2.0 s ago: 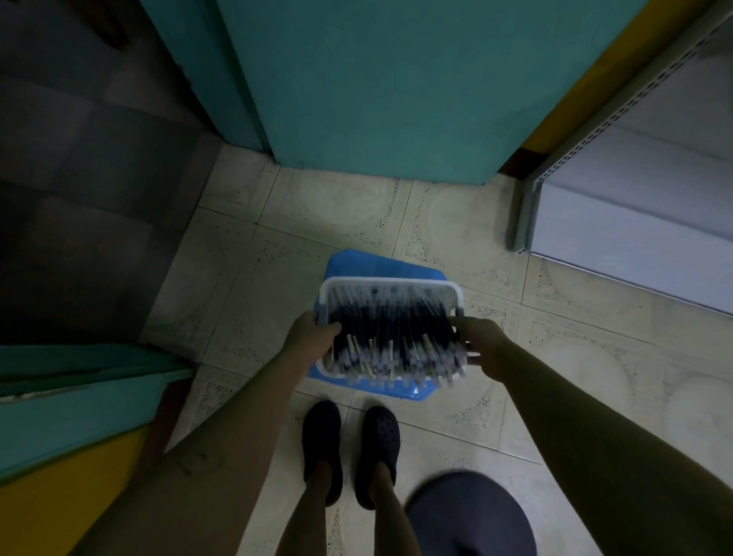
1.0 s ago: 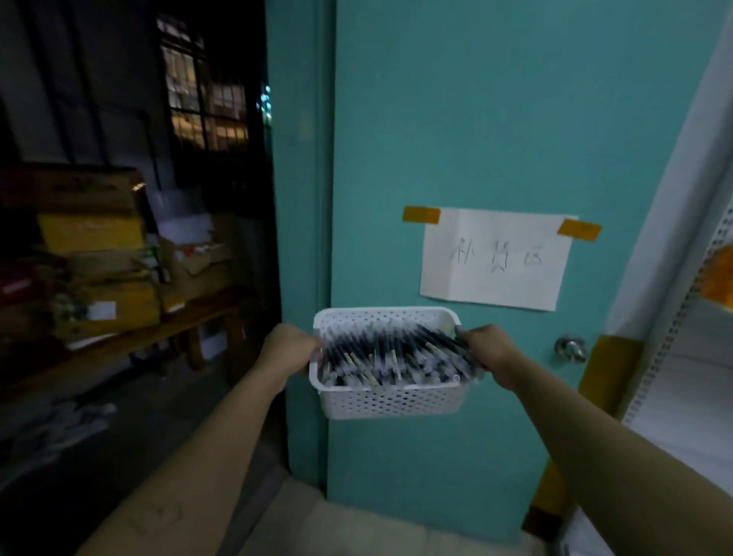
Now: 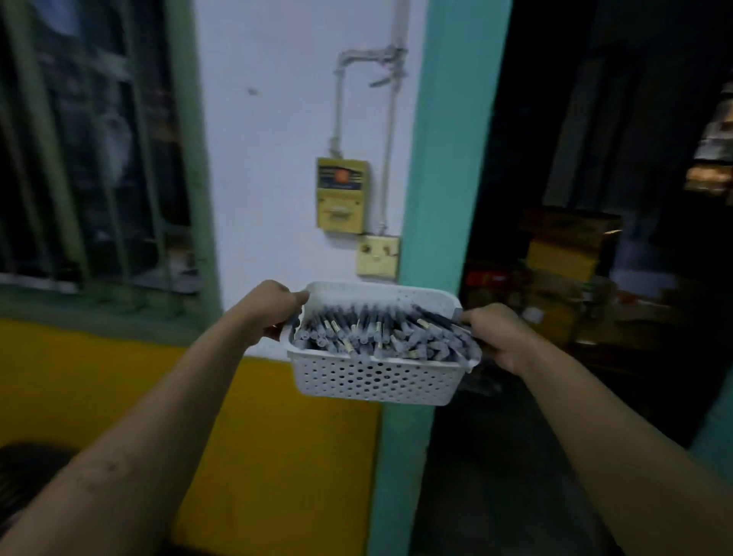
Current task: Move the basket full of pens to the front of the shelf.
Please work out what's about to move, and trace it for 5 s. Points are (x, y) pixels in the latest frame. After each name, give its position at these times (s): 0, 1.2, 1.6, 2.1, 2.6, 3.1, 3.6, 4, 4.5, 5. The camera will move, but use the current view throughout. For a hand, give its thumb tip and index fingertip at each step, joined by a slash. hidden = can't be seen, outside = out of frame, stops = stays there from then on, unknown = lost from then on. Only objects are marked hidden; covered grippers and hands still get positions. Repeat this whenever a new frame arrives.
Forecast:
white plastic basket of pens: (381, 343) outside outside outside outside outside outside hidden outside outside
left hand: (304, 294)/(296, 314) outside outside outside unknown
right hand: (456, 325)/(452, 333) outside outside outside outside outside outside outside outside outside

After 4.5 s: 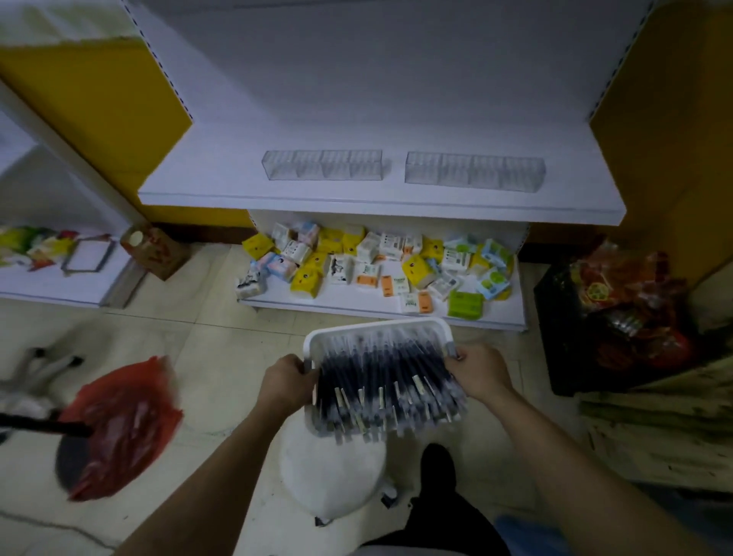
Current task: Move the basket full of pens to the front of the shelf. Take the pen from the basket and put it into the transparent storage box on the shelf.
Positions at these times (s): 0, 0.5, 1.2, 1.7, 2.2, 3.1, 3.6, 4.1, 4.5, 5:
white plastic basket of pens: (384, 377) (379, 322) (352, 326) (367, 330) (368, 345) (365, 347) (372, 344) stops
left hand: (316, 369)/(305, 379) (325, 308)/(319, 318) (321, 308)/(317, 310) (341, 319)/(339, 325) (335, 339)/(333, 346) (341, 336)/(339, 341) (350, 335)/(349, 338) (351, 338)/(346, 336) (365, 344)/(363, 343) (368, 347)/(365, 352)
right hand: (452, 362)/(468, 370) (431, 304)/(436, 310) (384, 321)/(383, 321) (393, 329)/(391, 337) (394, 341)/(396, 346) (393, 346)/(390, 348) (393, 342)/(393, 341) (395, 344)/(397, 343) (386, 345)/(387, 346) (385, 344)/(389, 348)

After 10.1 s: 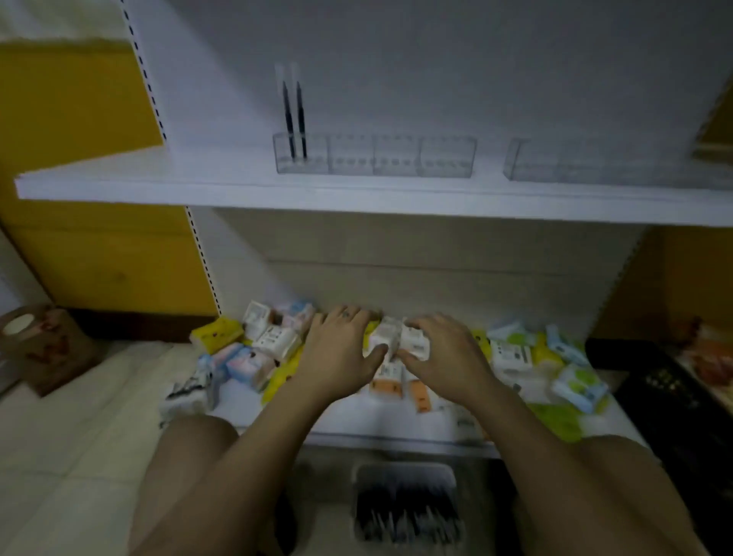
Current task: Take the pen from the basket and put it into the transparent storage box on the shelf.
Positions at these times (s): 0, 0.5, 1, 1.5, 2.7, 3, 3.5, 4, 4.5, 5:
black pen with clear cap and label: hidden hidden hidden hidden (392, 476) (375, 438) (366, 339) (344, 201) (292, 91) (273, 64)
black pen with clear cap and label: hidden hidden hidden hidden (433, 481) (410, 445) (391, 355) (382, 209) (327, 104) (321, 69)
left hand: (387, 341)/(378, 314) (396, 456)/(387, 443) (407, 513)/(401, 515) (412, 523)/(410, 534) (392, 508)/(399, 499) (367, 445)/(379, 454) (364, 360)/(367, 360) (343, 221)/(345, 214) (290, 105)/(290, 95) (278, 78)/(275, 65)
right hand: (400, 351)/(405, 321) (425, 480)/(429, 473) (423, 523)/(430, 526) (419, 524)/(418, 504) (433, 495)/(431, 498) (418, 454)/(410, 463) (393, 366)/(385, 375) (374, 215)/(374, 211) (322, 110)/(318, 95) (317, 63)/(319, 64)

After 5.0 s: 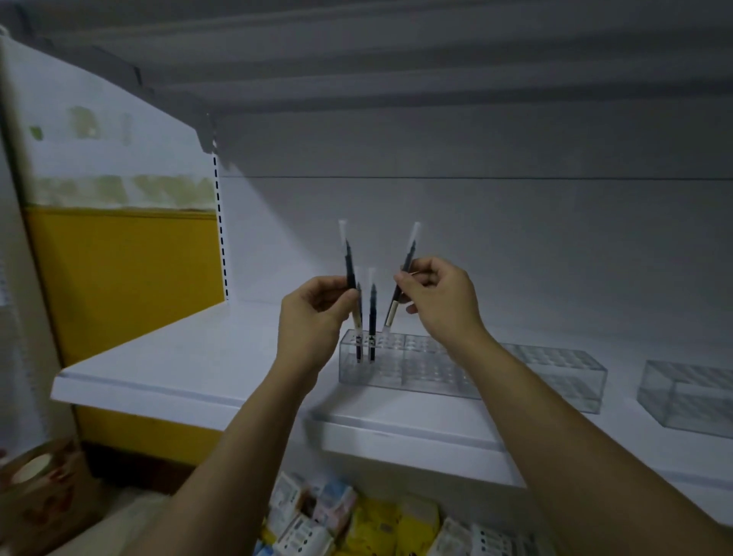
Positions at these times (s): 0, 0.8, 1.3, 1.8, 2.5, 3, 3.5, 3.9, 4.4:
black pen with clear cap and label: (350, 275) (349, 289) (360, 318) stops
black pen with clear cap and label: (402, 276) (386, 315) stops
left hand: (355, 291)/(354, 280) (353, 306)/(349, 296) (358, 329)/(358, 326) (358, 328)/(350, 323) (442, 532)/(425, 473) outside outside outside outside
right hand: (399, 272)/(401, 274) (379, 314)/(387, 313) (377, 318)/(385, 319) (369, 317)/(388, 280) (478, 525)/(469, 461) outside outside outside outside

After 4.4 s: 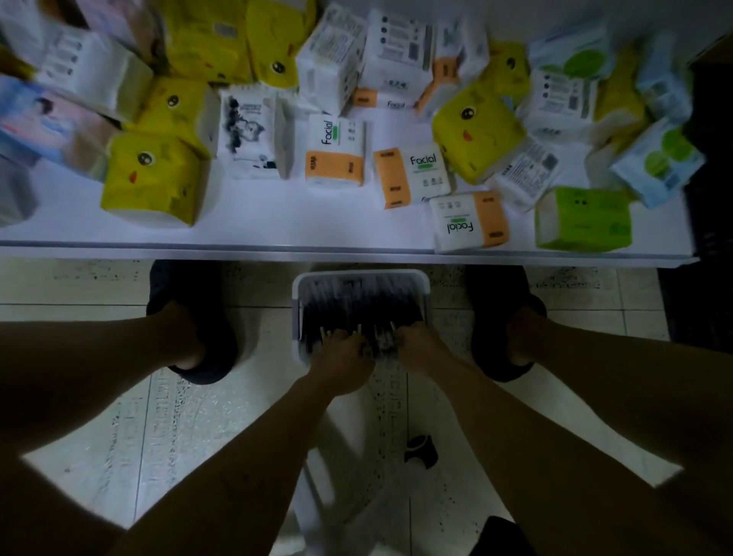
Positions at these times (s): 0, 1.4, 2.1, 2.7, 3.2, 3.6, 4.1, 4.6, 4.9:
black pen with clear cap and label: hidden hidden (358, 312) (347, 279) outside hidden hidden hidden hidden
black pen with clear cap: hidden hidden (391, 313) (380, 281) outside hidden hidden hidden hidden
left hand: (368, 354)/(365, 353) (360, 330)/(344, 333) (368, 327)/(366, 338) (343, 306)/(346, 310) (219, 18)/outside unknown
right hand: (398, 349)/(397, 344) (392, 341)/(397, 335) (388, 343)/(393, 334) (362, 314)/(366, 320) (303, 140)/(324, 148) unknown

